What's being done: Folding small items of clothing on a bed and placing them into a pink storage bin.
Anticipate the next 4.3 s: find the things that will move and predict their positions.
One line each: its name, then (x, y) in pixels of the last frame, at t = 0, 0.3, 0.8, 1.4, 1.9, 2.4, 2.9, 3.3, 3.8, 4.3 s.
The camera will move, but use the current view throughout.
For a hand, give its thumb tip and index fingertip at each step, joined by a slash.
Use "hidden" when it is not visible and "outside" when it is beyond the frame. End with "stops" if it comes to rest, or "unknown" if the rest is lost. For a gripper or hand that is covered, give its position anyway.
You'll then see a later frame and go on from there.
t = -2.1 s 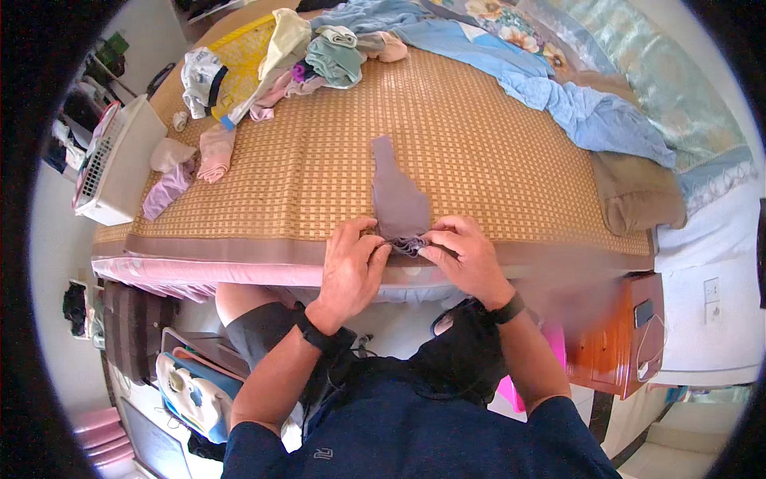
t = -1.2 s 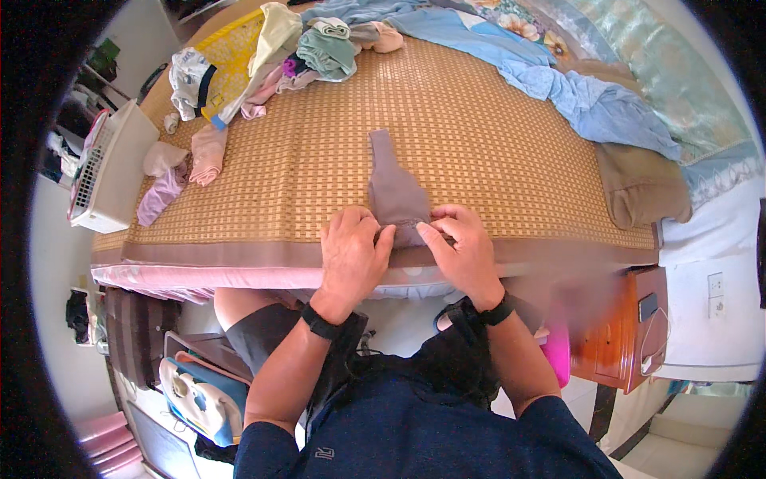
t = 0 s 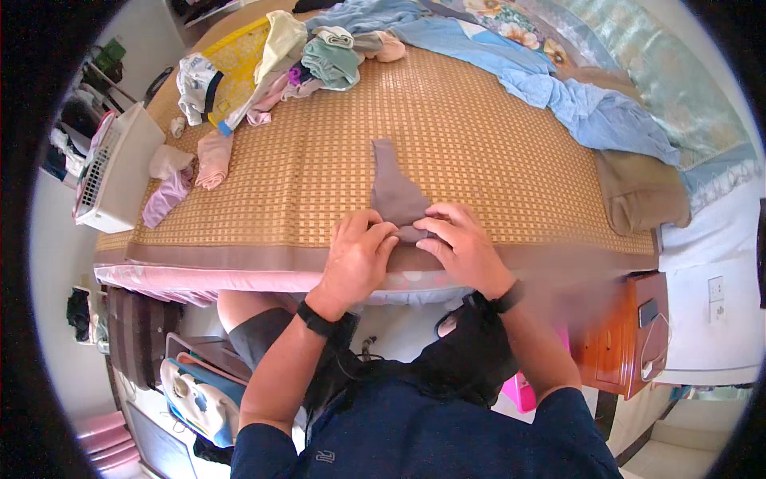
left hand: (391, 243)/(393, 229) (393, 226)/(387, 225) (389, 215)/(377, 213) (391, 227)/(393, 209) (392, 231)/(390, 216) (395, 223)/(385, 219) (389, 227)/(388, 207) (387, 233)/(386, 208) (388, 226)/(383, 211) (389, 210)/(368, 205)
right hand: (423, 246)/(422, 227) (419, 230)/(422, 219) (415, 210)/(426, 204) (419, 222)/(420, 205) (418, 229)/(418, 208) (415, 221)/(419, 211) (414, 212)/(422, 199) (413, 231)/(414, 203) (411, 229)/(414, 207) (411, 222)/(411, 197)

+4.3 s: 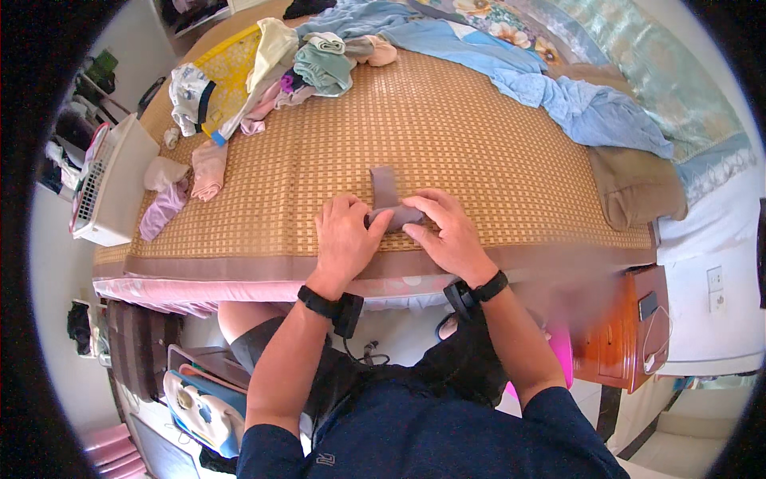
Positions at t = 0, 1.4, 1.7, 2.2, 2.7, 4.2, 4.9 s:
left hand: (386, 215)/(365, 211) (387, 223)/(378, 207) (384, 218)/(374, 216) (382, 223)/(375, 208) (385, 230)/(381, 211) (391, 244)/(385, 218) (394, 236)/(389, 211)

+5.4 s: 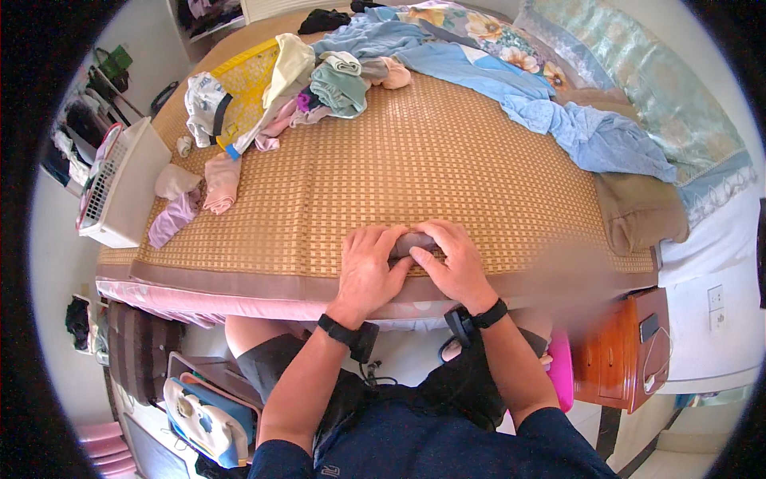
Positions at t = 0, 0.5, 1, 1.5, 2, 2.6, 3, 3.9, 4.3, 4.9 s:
right hand: (416, 251)/(420, 228) (414, 268)/(416, 228) (416, 264)/(416, 226) (416, 261)/(417, 225) (416, 261)/(416, 225) (416, 260)/(416, 225) (417, 261)/(417, 226) (415, 264)/(417, 223) (412, 267)/(407, 236) (416, 262)/(410, 235)

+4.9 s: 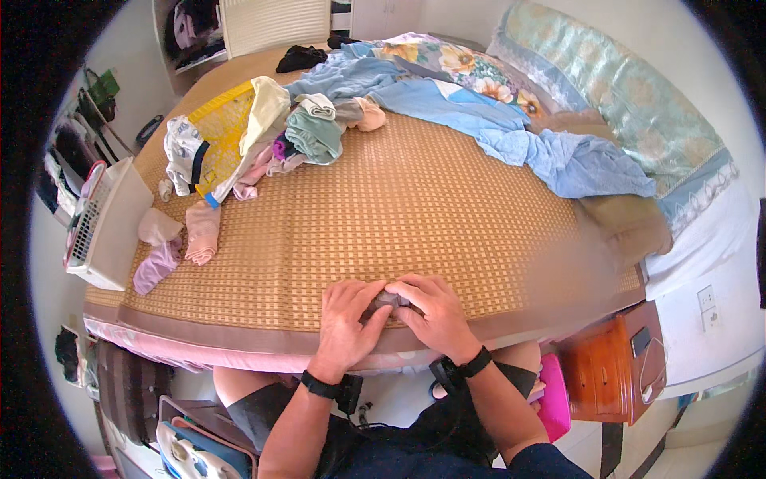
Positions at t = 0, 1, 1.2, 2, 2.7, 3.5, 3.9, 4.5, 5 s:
mauve underwear: (389, 299) (390, 306) (390, 307) (400, 328) (499, 374) (549, 382) (526, 400) (493, 391) (493, 391)
left hand: (384, 310)/(381, 285) (382, 316)/(381, 293) (381, 315)/(381, 295) (388, 334)/(393, 313) (490, 374)/(499, 355) (552, 376)/(549, 365) (519, 390)/(518, 390) (493, 403)/(489, 405) (491, 397)/(484, 399)
right hand: (398, 310)/(391, 285) (392, 323)/(390, 285) (392, 323)/(390, 286) (403, 342)/(405, 310) (497, 389)/(515, 366) (551, 384)/(545, 387) (525, 391)/(518, 395) (490, 394)/(486, 398) (491, 392)/(487, 398)

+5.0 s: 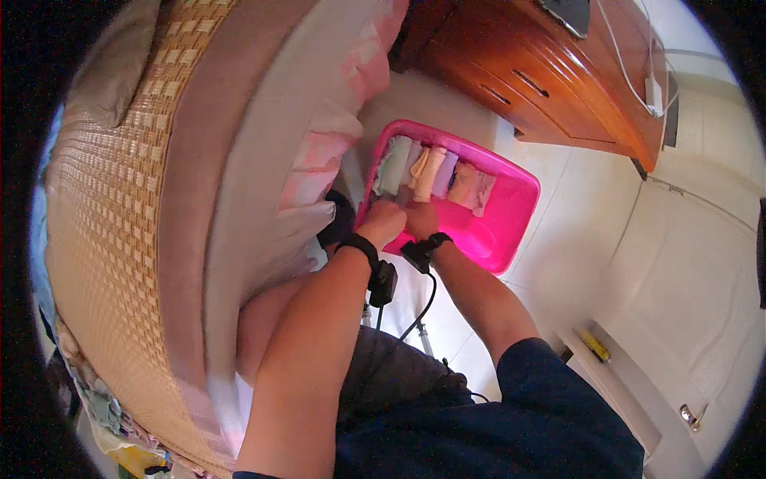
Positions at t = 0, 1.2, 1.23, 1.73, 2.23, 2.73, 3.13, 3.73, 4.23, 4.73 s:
mauve underwear: (397, 199) (440, 172) (428, 175) hidden hidden hidden hidden hidden hidden hidden
mint green sleeve cover: (104, 408) (104, 408) (104, 408) (104, 408) (104, 408) (104, 408) (115, 406) (83, 334) (143, 414) (154, 416)
left hand: (399, 217)/(398, 217) (295, 311)/(308, 279) (287, 327)/(301, 294) (178, 400)/(182, 381) (137, 401)/(134, 393) (130, 405)/(124, 393) (132, 412)/(125, 394) (138, 396)/(122, 392) (133, 413)/(126, 403) (140, 398)/(126, 394)
right hand: (395, 204)/(402, 206) (427, 170)/(424, 167) (436, 160)/(428, 162) (204, 352)/(217, 352) (135, 399)/(131, 386) (123, 398)/(116, 402) (124, 403)/(116, 402) (76, 332)/(71, 318) (182, 435)/(178, 433) (142, 414)/(140, 405)

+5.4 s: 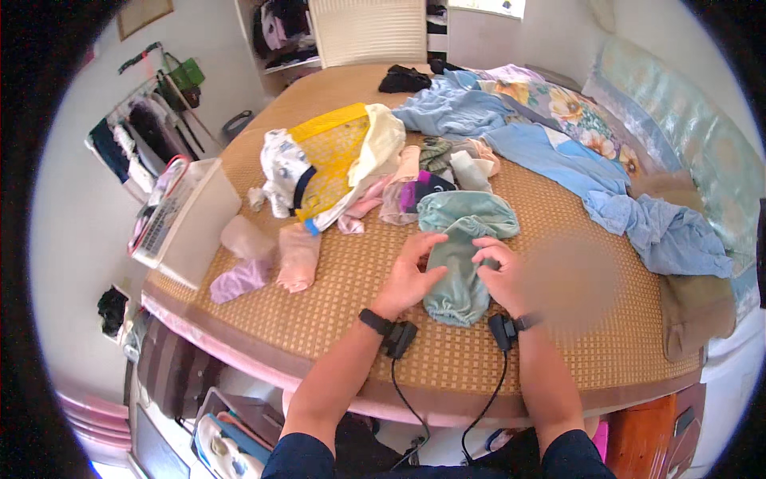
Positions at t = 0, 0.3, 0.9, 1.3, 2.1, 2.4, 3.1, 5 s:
mint green sleeve cover: (458, 273) (460, 271) (465, 302) (465, 304) (463, 301) (463, 299) (462, 296) (455, 314)
left hand: (444, 273)/(444, 238) (437, 317)/(444, 290) (441, 351)/(446, 328) (441, 349)/(439, 339) (441, 329)/(429, 328) (441, 333)/(432, 329) (440, 332)/(439, 323) (446, 351)/(441, 339)
right hand: (480, 272)/(476, 265) (462, 330)/(467, 310) (482, 348)/(484, 339) (477, 353)/(476, 339) (474, 339)/(476, 331) (468, 344)/(470, 337) (464, 342)/(467, 331) (468, 350)/(471, 341)

